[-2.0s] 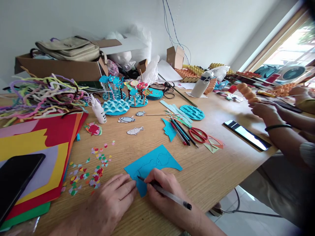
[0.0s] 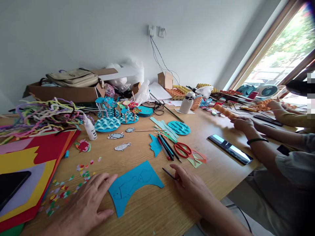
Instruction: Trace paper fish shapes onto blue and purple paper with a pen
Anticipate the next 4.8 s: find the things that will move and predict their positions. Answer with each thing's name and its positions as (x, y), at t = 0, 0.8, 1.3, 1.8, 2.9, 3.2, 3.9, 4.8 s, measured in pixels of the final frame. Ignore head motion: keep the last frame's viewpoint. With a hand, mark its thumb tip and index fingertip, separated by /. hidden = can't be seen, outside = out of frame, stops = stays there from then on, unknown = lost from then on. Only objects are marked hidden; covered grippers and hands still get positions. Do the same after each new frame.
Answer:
clear ballpoint pen: (172, 177) (178, 178) (182, 179) stops
blue paper with fish outlines: (133, 182) (135, 180) (132, 181) (132, 181) (129, 179) (124, 175) (134, 159) (154, 151)
left hand: (105, 205)/(117, 178) (109, 205)/(122, 179) (112, 182)/(117, 171) (105, 174)/(110, 166) (111, 175)/(118, 172) (105, 168)/(111, 165) (122, 156)/(127, 154) (149, 145)/(151, 143)
right hand: (179, 180)/(168, 168) (159, 184)/(153, 172) (164, 192)/(157, 173) (163, 191)/(155, 179) (158, 182)/(155, 169) (177, 176)/(176, 175) (167, 152)/(168, 149) (168, 151)/(165, 146)

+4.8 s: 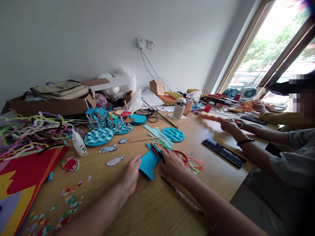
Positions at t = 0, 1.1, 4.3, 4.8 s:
bunch of marker pens: (157, 152) (142, 132) (135, 138) (135, 138)
left hand: (144, 157)/(146, 154) (149, 198)/(149, 178) outside outside
right hand: (164, 161)/(161, 156) (146, 137)/(146, 134) unknown

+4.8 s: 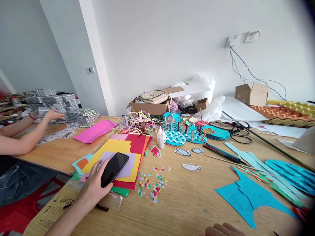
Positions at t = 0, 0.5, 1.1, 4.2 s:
black smartphone: (114, 168) (85, 175) (42, 225) (70, 218)
dark brown pipe cleaner: (98, 206) (98, 206) (98, 206) (121, 183)
left hand: (107, 178)/(108, 159) (83, 184)/(73, 165) outside/(26, 209) (57, 235)/(61, 206)

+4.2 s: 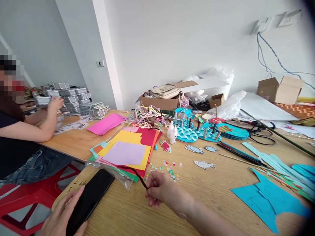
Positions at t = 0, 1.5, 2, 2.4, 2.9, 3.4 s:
black smartphone: (90, 200) (91, 189) (86, 198) stops
dark brown pipe cleaner: (136, 174) (128, 149) (132, 140) (133, 136) (138, 130) (128, 129)
stack of colored paper sheets: (129, 147) (127, 141) (125, 139) (126, 138) (126, 137) (123, 136)
left hand: (79, 212)/(81, 188) (87, 199)/(90, 181) (120, 167)/(126, 156) (120, 162)/(127, 151) (122, 153)/(125, 150) (124, 156)/(133, 153)
right hand: (150, 193)/(146, 185) (132, 156)/(129, 160) (137, 145)/(133, 148) (138, 140)/(137, 143) (141, 131)/(141, 133) (135, 136)/(132, 140)

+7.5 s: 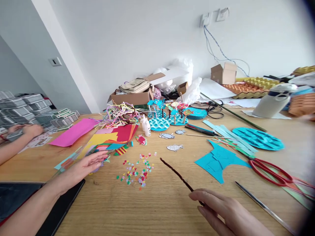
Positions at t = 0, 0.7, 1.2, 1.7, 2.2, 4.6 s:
dark brown pipe cleaner: (181, 178) (184, 171) (200, 165) stops
stack of colored paper sheets: (101, 144) (102, 145) (98, 144) (94, 144) (92, 148) (111, 142)
left hand: (104, 162)/(110, 153) (104, 163)/(111, 154) (101, 158)/(109, 148) (97, 156)/(105, 147) (100, 176)/(110, 171) unknown
right hand: (203, 205)/(188, 201) (208, 204)/(192, 198) (161, 174)/(155, 173) (123, 152)/(122, 150) (128, 152)/(126, 152) (202, 199)/(203, 203)

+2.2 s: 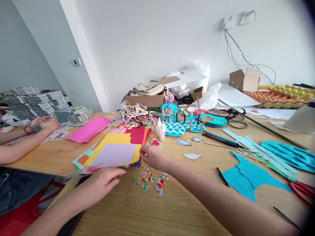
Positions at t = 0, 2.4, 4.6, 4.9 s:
stack of colored paper sheets: (117, 148) (139, 145) stops
light purple paper sheet: (114, 155) hidden (212, 186) (212, 186)
right hand: (145, 156)/(141, 155) (235, 222)/(235, 227) (223, 180)/(219, 186) (228, 177)/(222, 182)

